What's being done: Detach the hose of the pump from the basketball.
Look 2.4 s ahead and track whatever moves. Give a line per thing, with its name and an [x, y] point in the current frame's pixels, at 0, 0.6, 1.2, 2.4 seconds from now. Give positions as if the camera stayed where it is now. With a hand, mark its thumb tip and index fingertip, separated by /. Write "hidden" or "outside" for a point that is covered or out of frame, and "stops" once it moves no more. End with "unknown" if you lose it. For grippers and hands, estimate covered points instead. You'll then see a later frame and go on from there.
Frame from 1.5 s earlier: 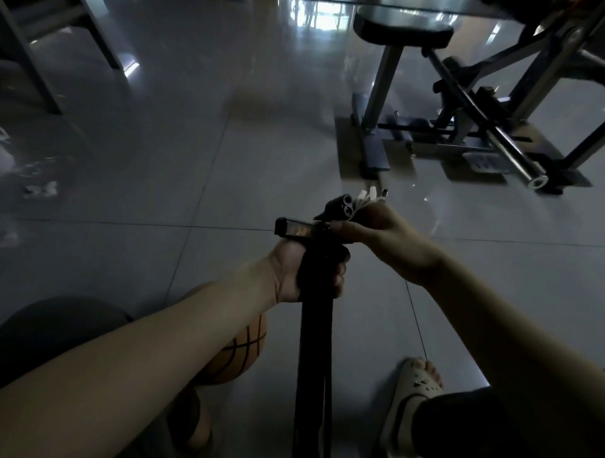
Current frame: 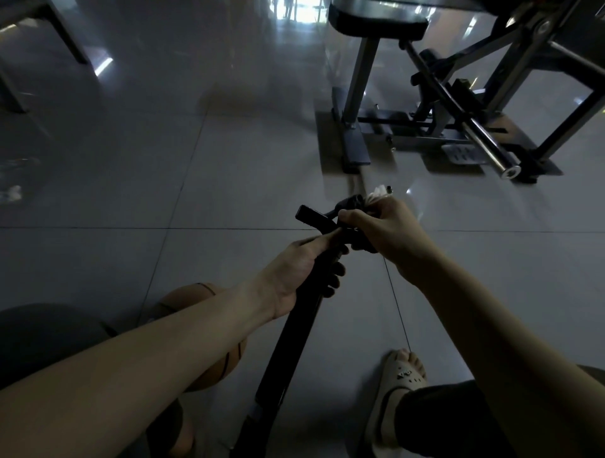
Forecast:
black hand air pump with hose: [297, 326] [295, 321] [322, 300] [289, 335]
left hand: [347, 229]/[350, 256] [327, 229]/[335, 253] [296, 204]/[313, 219] [225, 336]/[206, 282]
right hand: [342, 213]/[342, 223] [329, 222]/[331, 231] [305, 252]/[308, 267] [281, 339]/[290, 336]

